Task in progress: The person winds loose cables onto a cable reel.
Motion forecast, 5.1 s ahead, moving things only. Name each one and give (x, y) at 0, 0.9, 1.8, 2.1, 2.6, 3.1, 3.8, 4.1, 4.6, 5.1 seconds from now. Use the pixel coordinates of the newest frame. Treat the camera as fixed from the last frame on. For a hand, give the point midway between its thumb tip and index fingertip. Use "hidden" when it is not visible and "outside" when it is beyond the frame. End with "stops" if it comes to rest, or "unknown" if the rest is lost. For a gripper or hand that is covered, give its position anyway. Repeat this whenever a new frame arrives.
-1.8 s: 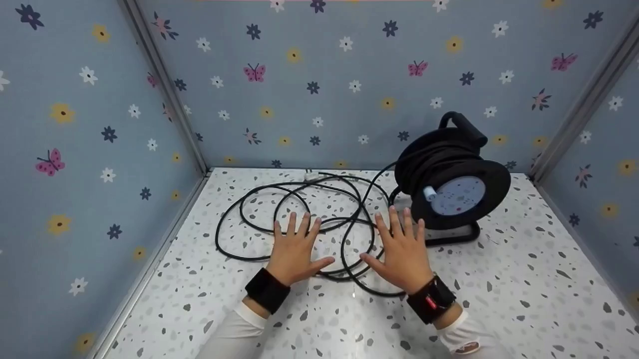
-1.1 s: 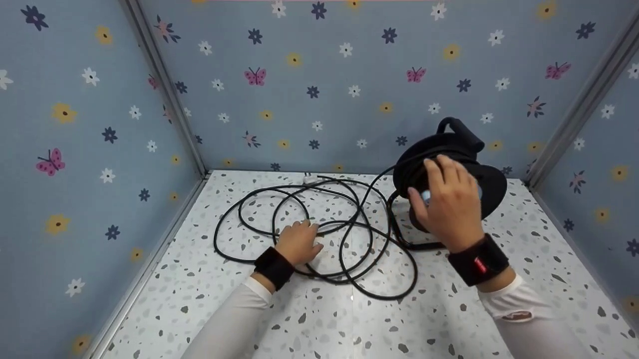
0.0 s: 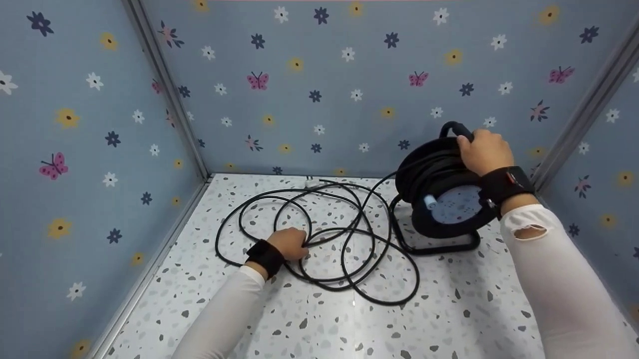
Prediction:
black cable reel: (449, 187) (454, 197) stops
left hand: (296, 244) (286, 245) (312, 226) (340, 212) (348, 219) (349, 223) (326, 186) (309, 168) (307, 207) (291, 251)
right hand: (458, 136) (464, 147) (476, 151) (449, 198) (434, 219) stops

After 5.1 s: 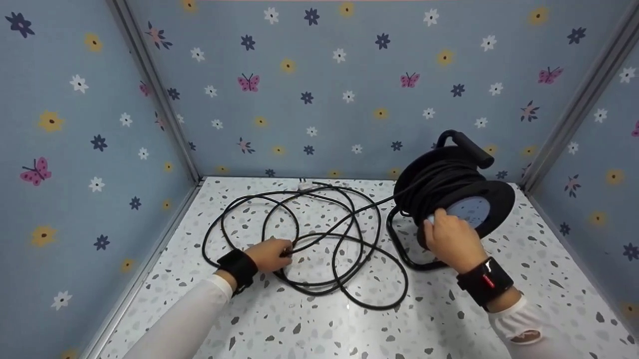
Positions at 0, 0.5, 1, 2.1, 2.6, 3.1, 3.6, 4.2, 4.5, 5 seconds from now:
left hand: (284, 255) (236, 236) (222, 234) (288, 242) (317, 234) (351, 226) (365, 221) (380, 214) (376, 214) (326, 189)
right hand: (424, 219) (426, 220) (432, 214) (499, 195) (499, 213) (473, 237) (459, 244) (444, 249) (438, 250) (435, 250)

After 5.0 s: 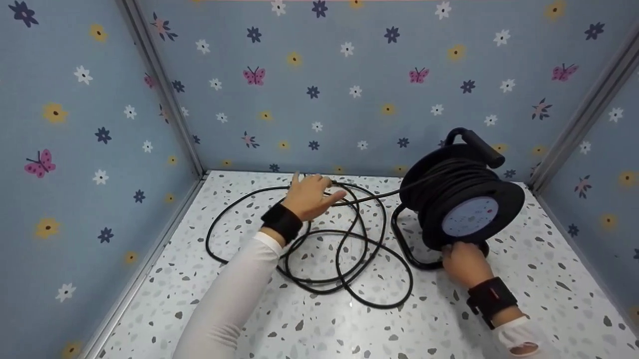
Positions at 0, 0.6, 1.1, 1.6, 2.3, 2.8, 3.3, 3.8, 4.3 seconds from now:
left hand: (331, 186) (279, 192) (278, 181) (286, 204) (307, 224) (332, 221) (361, 217) (320, 208) (294, 231)
right hand: (440, 249) (439, 250) (433, 247) (426, 244) (423, 235) (437, 218) (460, 200) (466, 199) (469, 198)

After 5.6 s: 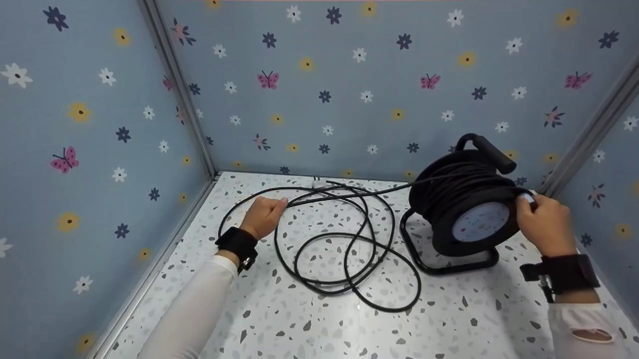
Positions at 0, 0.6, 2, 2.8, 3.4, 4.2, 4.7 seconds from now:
black power cable: (329, 235) (333, 236) (334, 237) (334, 235) (339, 235) (346, 239) (348, 238)
left hand: (272, 205) (311, 218) (273, 253) (253, 226) (282, 236) (331, 244) (354, 240)
right hand: (518, 202) (524, 219) (508, 234) (493, 244) (464, 254) (433, 248) (435, 235)

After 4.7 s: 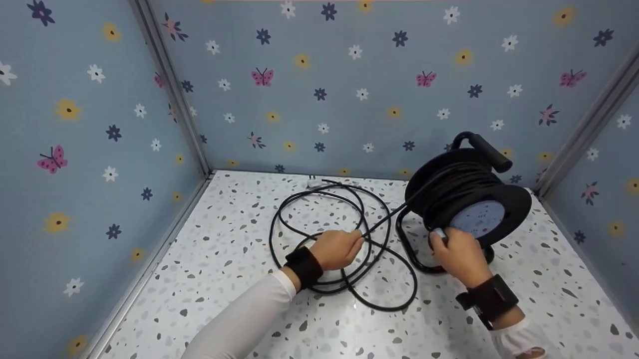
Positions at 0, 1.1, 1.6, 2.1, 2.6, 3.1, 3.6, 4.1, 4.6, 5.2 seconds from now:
black power cable: (343, 237) (343, 237) (339, 234) (336, 234) (334, 234) (329, 235) (330, 235) (333, 236) (336, 236) (340, 238)
left hand: (350, 239) (292, 232) (250, 181) (252, 237) (230, 215) (210, 209) (229, 233) (248, 240) (276, 249) (311, 248)
right hand: (431, 234) (444, 218) (443, 218) (444, 219) (441, 221) (441, 219) (460, 208) (495, 197) (515, 200) (515, 217)

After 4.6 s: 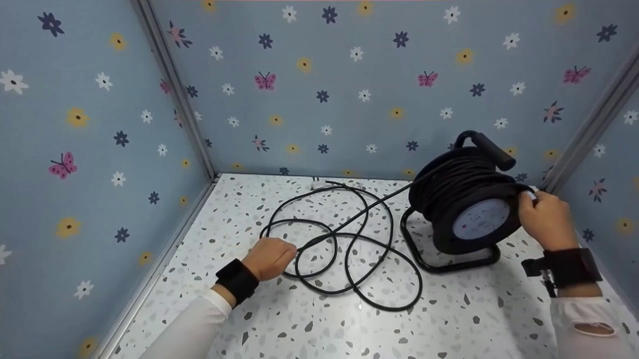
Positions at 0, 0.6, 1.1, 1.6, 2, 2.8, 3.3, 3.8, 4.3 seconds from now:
left hand: (281, 250) (316, 249) (349, 244) (373, 234) (391, 224) (402, 219) (338, 204) (303, 192) (277, 147)
right hand: (520, 198) (520, 215) (501, 235) (477, 246) (457, 248) (446, 253) stops

